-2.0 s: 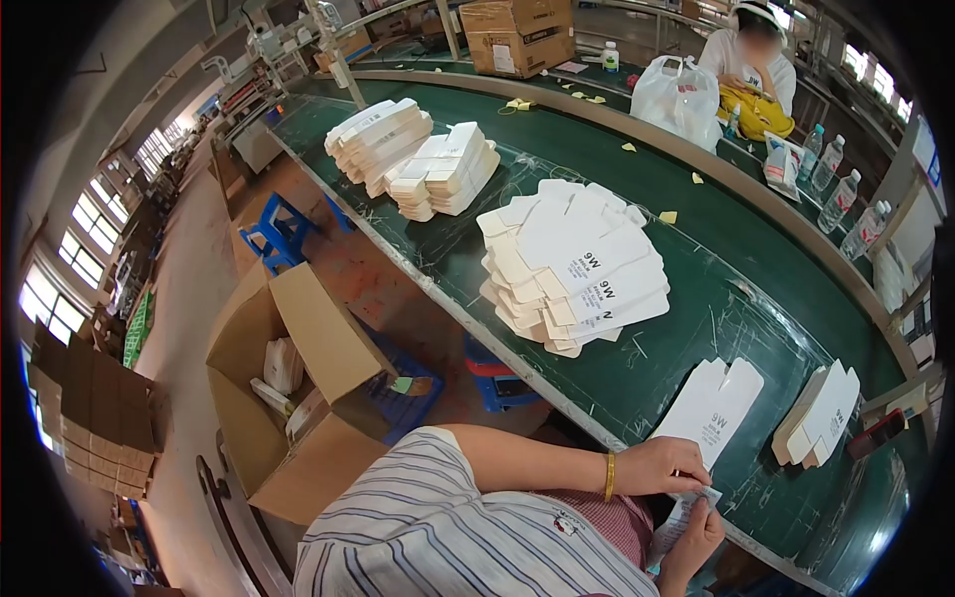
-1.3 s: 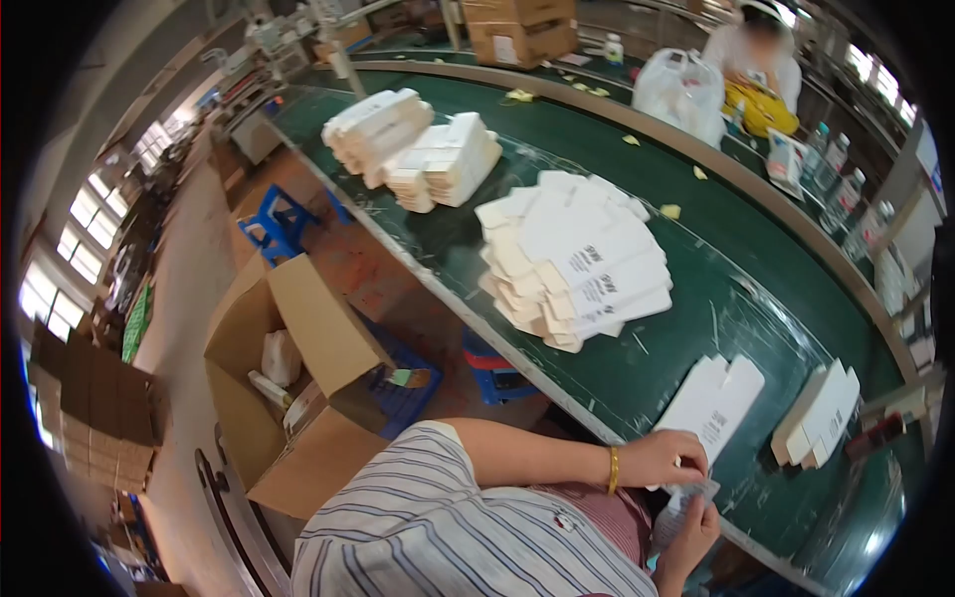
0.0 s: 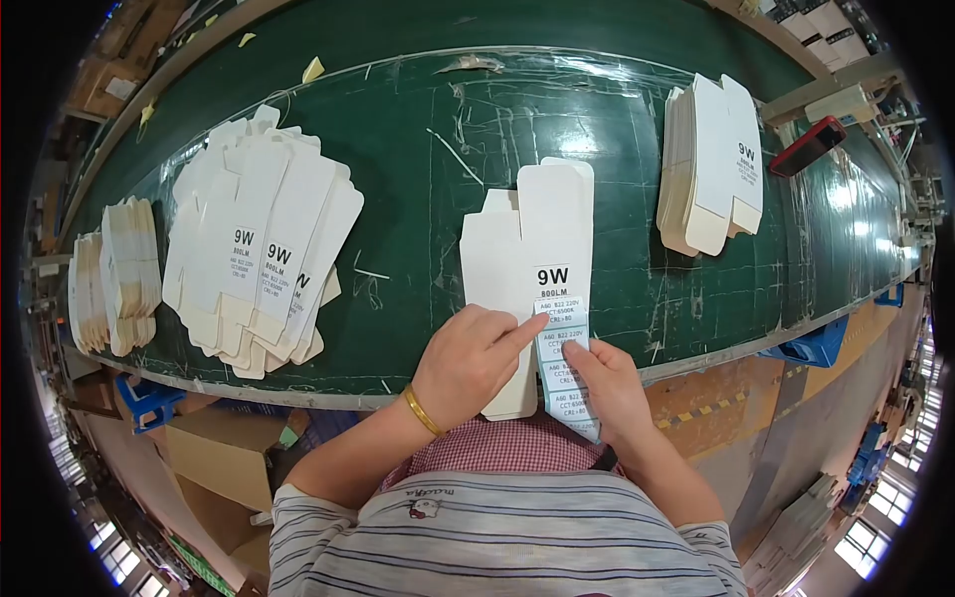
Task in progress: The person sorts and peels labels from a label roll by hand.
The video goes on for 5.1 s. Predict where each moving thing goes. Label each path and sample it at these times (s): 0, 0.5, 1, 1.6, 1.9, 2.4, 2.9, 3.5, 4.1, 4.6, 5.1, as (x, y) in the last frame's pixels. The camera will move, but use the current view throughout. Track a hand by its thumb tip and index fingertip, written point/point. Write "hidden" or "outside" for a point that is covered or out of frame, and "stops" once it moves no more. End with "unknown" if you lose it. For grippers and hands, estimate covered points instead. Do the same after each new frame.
blue-backed label strip: (567, 366) (566, 363) (565, 365) (565, 398) (575, 429) (579, 437) (581, 439) (614, 389) (599, 380) (594, 369) (591, 364)
flat white 9W carton: (527, 279) (527, 279) (527, 279) (527, 279) (527, 279) (523, 253) (441, 154) (374, 188) stops
left hand: (510, 349)/(542, 319) (511, 346)/(539, 314) (514, 341)/(542, 311) (518, 342)/(550, 312) (536, 352)/(564, 323) (530, 358)/(532, 345) (356, 386)/(359, 382) (103, 322)/(101, 326) (116, 311)/(133, 311) (110, 299)/(122, 292) (111, 288)/(124, 282)

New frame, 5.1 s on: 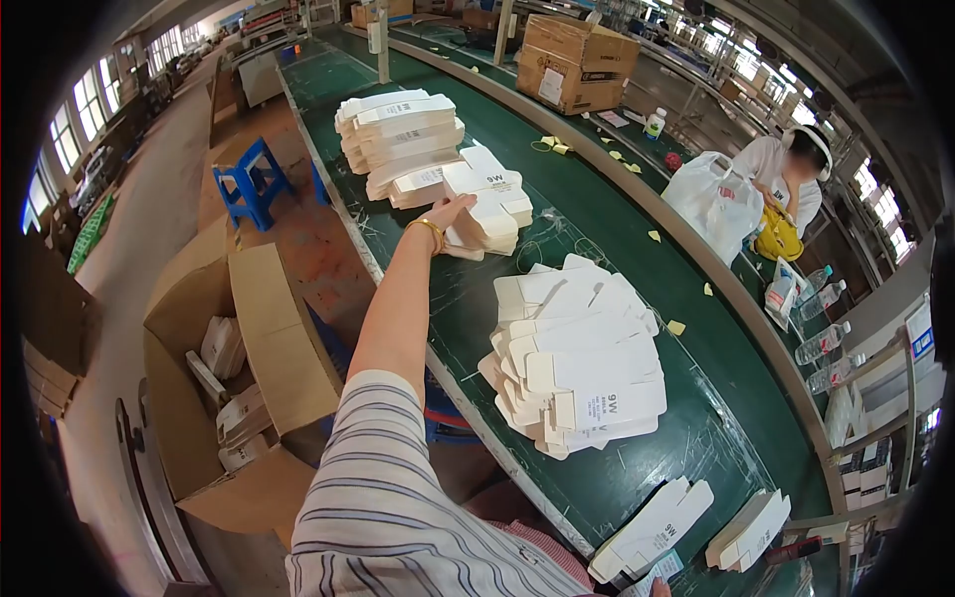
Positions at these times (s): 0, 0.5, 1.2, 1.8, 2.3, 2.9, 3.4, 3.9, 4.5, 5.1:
blue-backed label strip: (655, 575) (650, 582) (647, 590) (649, 590) (645, 589) outside stops
banded bundle of flat white cartons: (486, 194) (490, 197) (513, 184) (674, 396) (657, 378) (653, 374) (726, 417) (771, 515) (766, 527) (766, 527)
banded bundle of flat white cartons: hidden hidden hidden (638, 289) (628, 280) (628, 280) (628, 280) (628, 280) (628, 280) (608, 272)
left hand: (473, 200)/(455, 199) (472, 210)/(450, 201) (476, 212)/(454, 174) (661, 340)/(647, 293) (656, 370)/(641, 318) (668, 346)/(633, 337) (736, 421)/(745, 387) (768, 549)/(789, 536) (708, 337)/(700, 314) (610, 249)/(587, 256)
right hand: (654, 567)/(663, 557) (664, 568)/(661, 561) (666, 525)/(665, 516) (655, 585)/(653, 575) (648, 591)/(645, 580) outside outside outside outside outside

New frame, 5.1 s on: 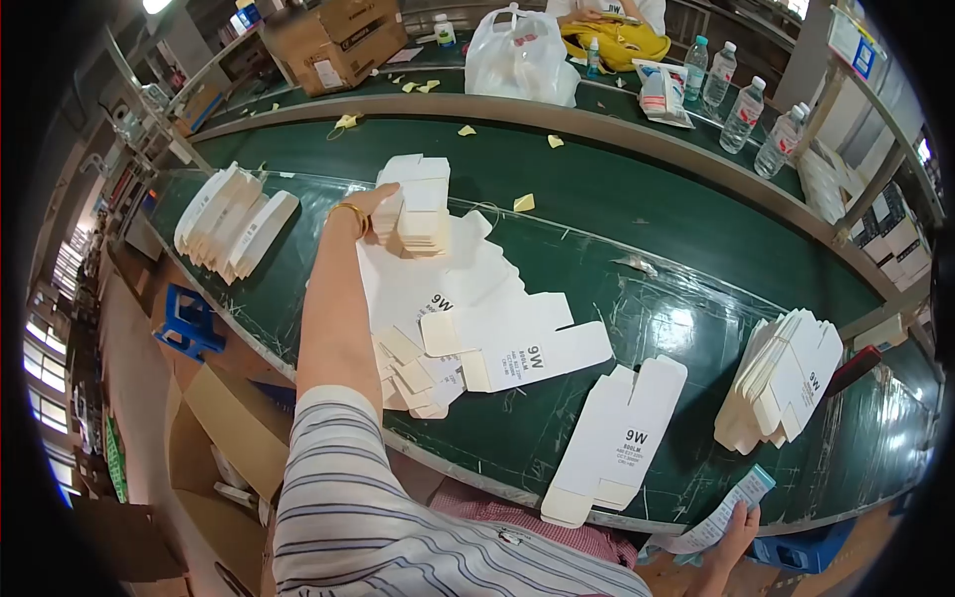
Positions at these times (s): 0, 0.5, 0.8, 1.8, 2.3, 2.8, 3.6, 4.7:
blue-backed label strip: (727, 512) (730, 518) (732, 523) (753, 492) (727, 513) (627, 542) (613, 525) (618, 510)
flat white 9W carton: (515, 343) (515, 343) (515, 343) (515, 343) (515, 343) (515, 343) (538, 341) (401, 301)
banded bundle of flat white cartons: (413, 203) (588, 134) (840, 337) (813, 381) (814, 362) stops
left hand: (394, 184)/(389, 203) (560, 125)/(558, 70) (828, 364)/(860, 348) (805, 384)/(800, 365) (711, 457)/(719, 431) (619, 539)/(636, 523) (537, 358)/(547, 296) (609, 488)/(621, 477)
right hand: (743, 503)/(742, 495) (744, 510)/(742, 501) (745, 516)/(741, 506) (781, 458)/(779, 441) (735, 513)/(723, 513) (619, 544)/(620, 529) (615, 522)/(608, 526) (622, 509)/(614, 509)

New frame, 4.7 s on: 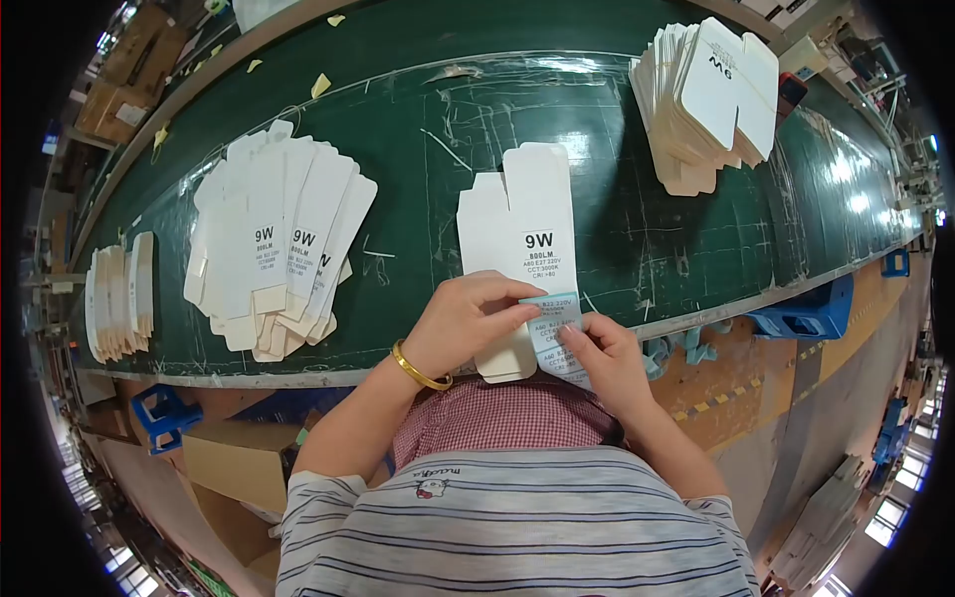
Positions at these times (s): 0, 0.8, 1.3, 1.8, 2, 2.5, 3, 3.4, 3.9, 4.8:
blue-backed label strip: (557, 336) (555, 323) (555, 315) (553, 313) (554, 313) (554, 317) (559, 335) (592, 378) (590, 401) (577, 367)
flat white 9W carton: (518, 251) (518, 251) (518, 251) (518, 251) (518, 251) (518, 251) (518, 251) (518, 251) (516, 258) (237, 245)
left hand: (526, 314)/(536, 294) (495, 290)/(512, 268) (501, 297)/(524, 269) (502, 294)/(524, 267) (504, 292)/(526, 264) (506, 290)/(532, 262) (514, 289)/(550, 262) (528, 312)/(548, 286) (493, 316)/(498, 309) (556, 370)/(567, 339)
right hand: (562, 332)/(557, 337) (559, 314)/(545, 321) (560, 309)/(547, 317) (559, 306)/(544, 314) (559, 306)/(544, 313) (560, 309)/(546, 314) (564, 347)/(555, 350) (603, 390)/(590, 377) (591, 403)/(588, 381) (581, 378)/(580, 362)

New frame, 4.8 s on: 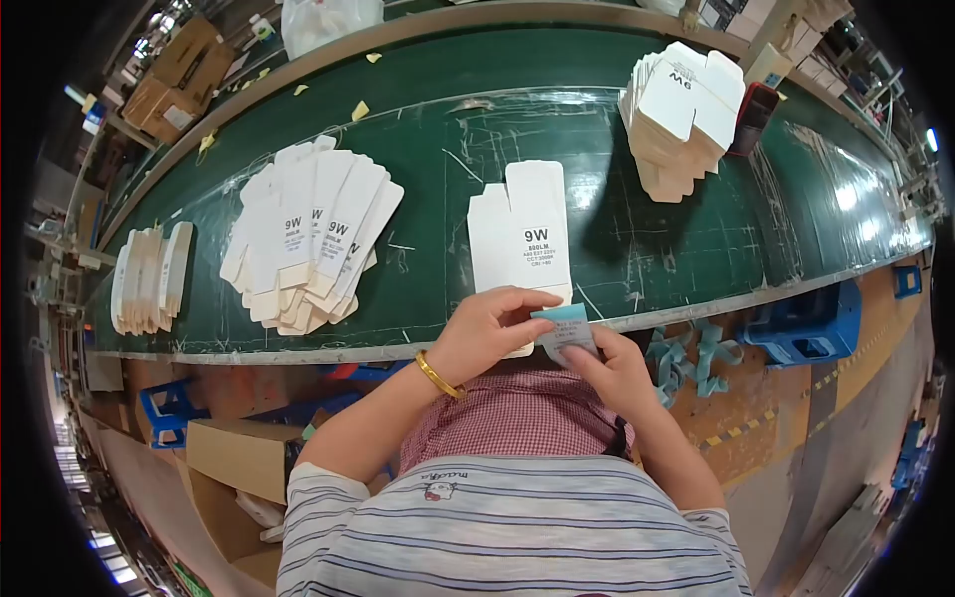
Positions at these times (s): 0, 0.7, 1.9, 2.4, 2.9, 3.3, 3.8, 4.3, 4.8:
blue-backed label strip: (564, 331) (559, 331) (550, 295) (549, 294) (549, 294) (549, 295) (551, 298) (559, 324) (593, 368)
left hand: (544, 330)/(554, 304) (536, 307)/(547, 290) (505, 283)/(520, 256) (505, 280)/(523, 249) (503, 282)/(521, 249) (505, 282)/(522, 251) (506, 281)/(528, 249) (509, 280)/(538, 253) (535, 294)/(541, 265)
right hand: (568, 341)/(568, 332) (560, 322)/(560, 328) (551, 285)/(540, 296) (552, 284)/(540, 294) (551, 284)/(540, 293) (551, 283)/(540, 293) (551, 290)/(541, 298) (585, 352)/(573, 364) (613, 371)/(592, 373)

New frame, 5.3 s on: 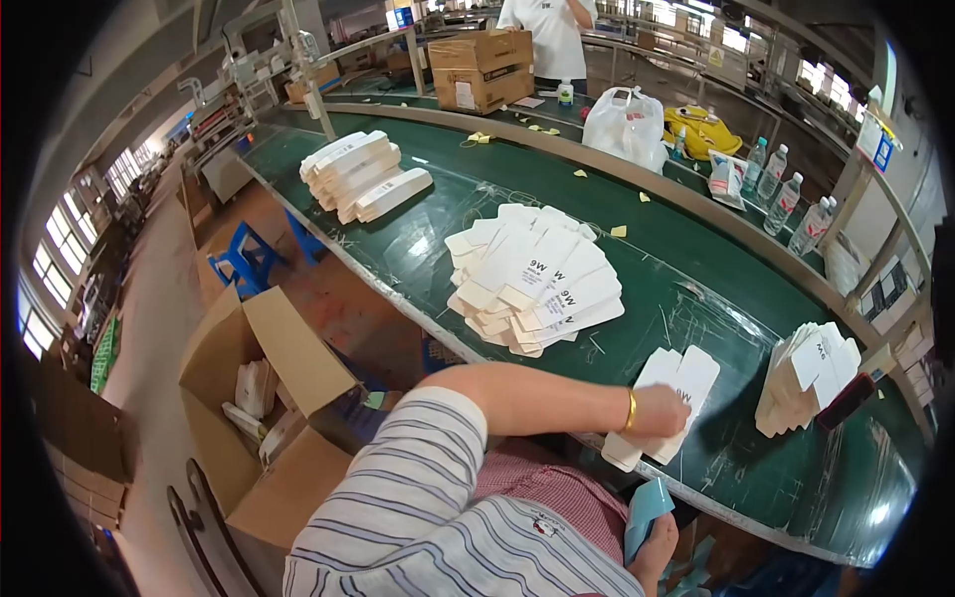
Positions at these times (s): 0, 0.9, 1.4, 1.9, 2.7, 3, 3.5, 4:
blue-backed label strip: (646, 515) (697, 501) (688, 493) (680, 471) (665, 452) stops
flat white 9W carton: (662, 403) (533, 264) stops
left hand: (662, 424)/(665, 419) (660, 512)/(693, 471) (672, 482)/(695, 431) (676, 456)/(686, 444) (647, 409)/(666, 402) (646, 414)/(671, 408) stops
right hand: (666, 509)/(650, 505) (720, 486)/(710, 481) (707, 489)/(734, 460) (681, 467)/(678, 467) (674, 437)/(661, 439) (677, 431)/(663, 434) stops

